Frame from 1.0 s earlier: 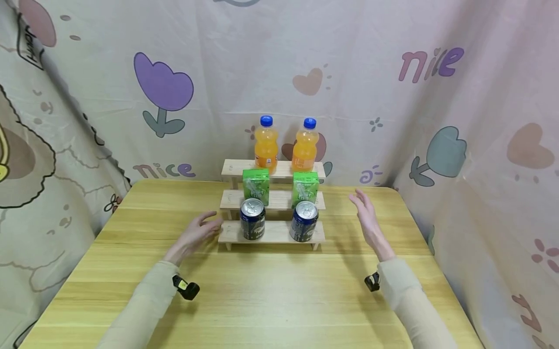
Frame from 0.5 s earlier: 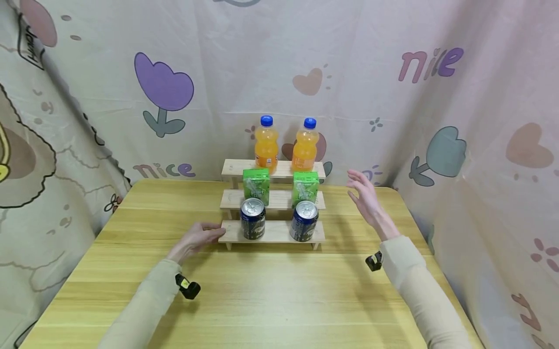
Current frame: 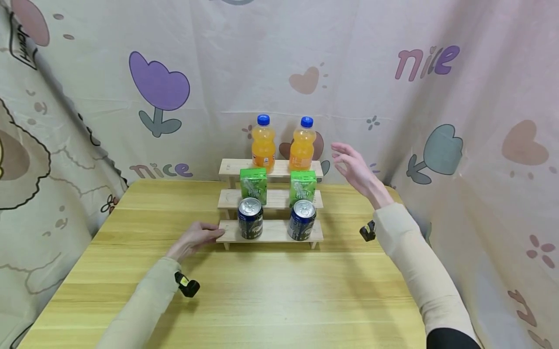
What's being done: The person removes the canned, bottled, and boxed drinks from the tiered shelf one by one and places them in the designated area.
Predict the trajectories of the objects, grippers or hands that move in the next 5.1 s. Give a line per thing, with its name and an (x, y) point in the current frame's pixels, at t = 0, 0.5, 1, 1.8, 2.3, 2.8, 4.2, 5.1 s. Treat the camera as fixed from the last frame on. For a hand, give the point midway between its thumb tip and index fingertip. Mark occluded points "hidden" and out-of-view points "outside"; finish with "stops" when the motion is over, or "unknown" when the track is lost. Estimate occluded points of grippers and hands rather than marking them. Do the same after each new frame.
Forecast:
orange drink bottle with blue cap: (302, 146) (302, 146) (302, 146) (302, 146) (315, 142) (347, 151) (359, 194) (361, 190)
right hand: (329, 152) (315, 131) (301, 122) (297, 124) (315, 117) (350, 131) (365, 179) (365, 162)

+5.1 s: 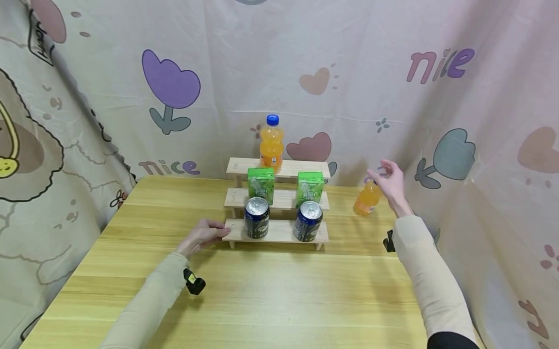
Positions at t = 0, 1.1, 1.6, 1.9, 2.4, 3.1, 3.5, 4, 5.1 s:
orange drink bottle with blue cap: (272, 144) (272, 144) (272, 144) (271, 145) (272, 145) (274, 139) (294, 127) (333, 130) (347, 183)
right hand: (373, 165) (309, 131) (280, 124) (269, 122) (261, 121) (268, 114) (291, 101) (334, 105) (349, 168)

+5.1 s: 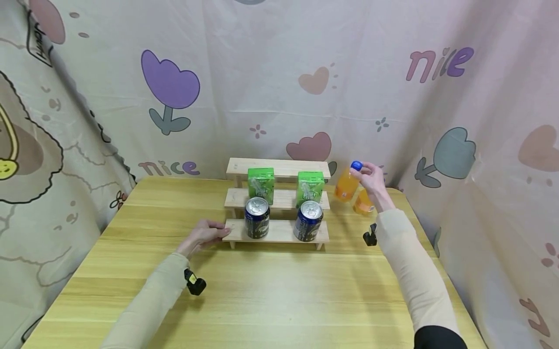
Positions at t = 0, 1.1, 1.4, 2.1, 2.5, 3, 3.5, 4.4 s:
orange drink bottle with blue cap: (348, 182) (343, 194) stops
green drink carton: (310, 187) (310, 187) (310, 187) (310, 187) (311, 188) (311, 188) (317, 187) (360, 201)
right hand: (349, 167) (346, 178) (348, 173) (313, 177) (305, 180) (304, 180) (314, 176) (358, 189)

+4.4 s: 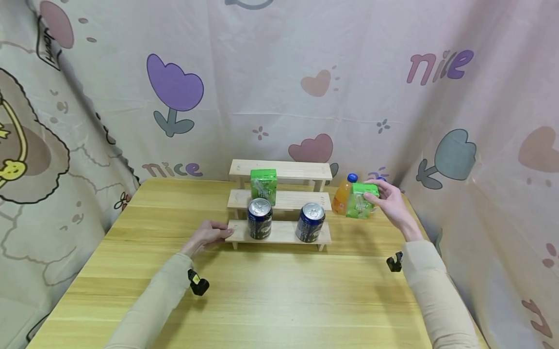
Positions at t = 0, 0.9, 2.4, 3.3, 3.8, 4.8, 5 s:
green drink carton: (362, 201) (375, 217) (383, 218) stops
right hand: (360, 190) (373, 206) (385, 199) (346, 178) (310, 179) (265, 176) (262, 176)

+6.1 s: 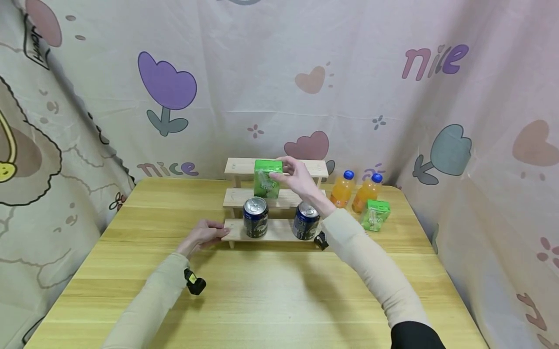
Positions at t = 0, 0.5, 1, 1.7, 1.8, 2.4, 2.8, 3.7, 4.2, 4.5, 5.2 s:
green drink carton: (267, 178) (298, 168) (337, 178) (348, 199) (346, 204) (343, 214) stops
right hand: (266, 168) (300, 157) (339, 168) (349, 190) (348, 195) (343, 204) (346, 205) (346, 197) (321, 208) (309, 212) (300, 213)

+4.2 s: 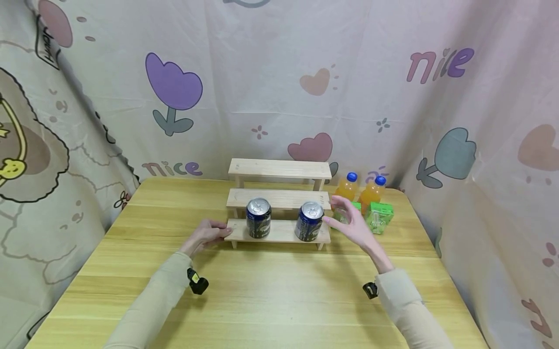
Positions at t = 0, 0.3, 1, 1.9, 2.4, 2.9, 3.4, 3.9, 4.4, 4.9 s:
dark blue drink can: (309, 222) (309, 222) (309, 221) (327, 222) (358, 227) (377, 232) (379, 235) stops
right hand: (324, 209) (312, 213) (303, 214) (324, 215) (358, 220) (378, 225) (380, 229) (381, 230) (373, 214) (334, 206)

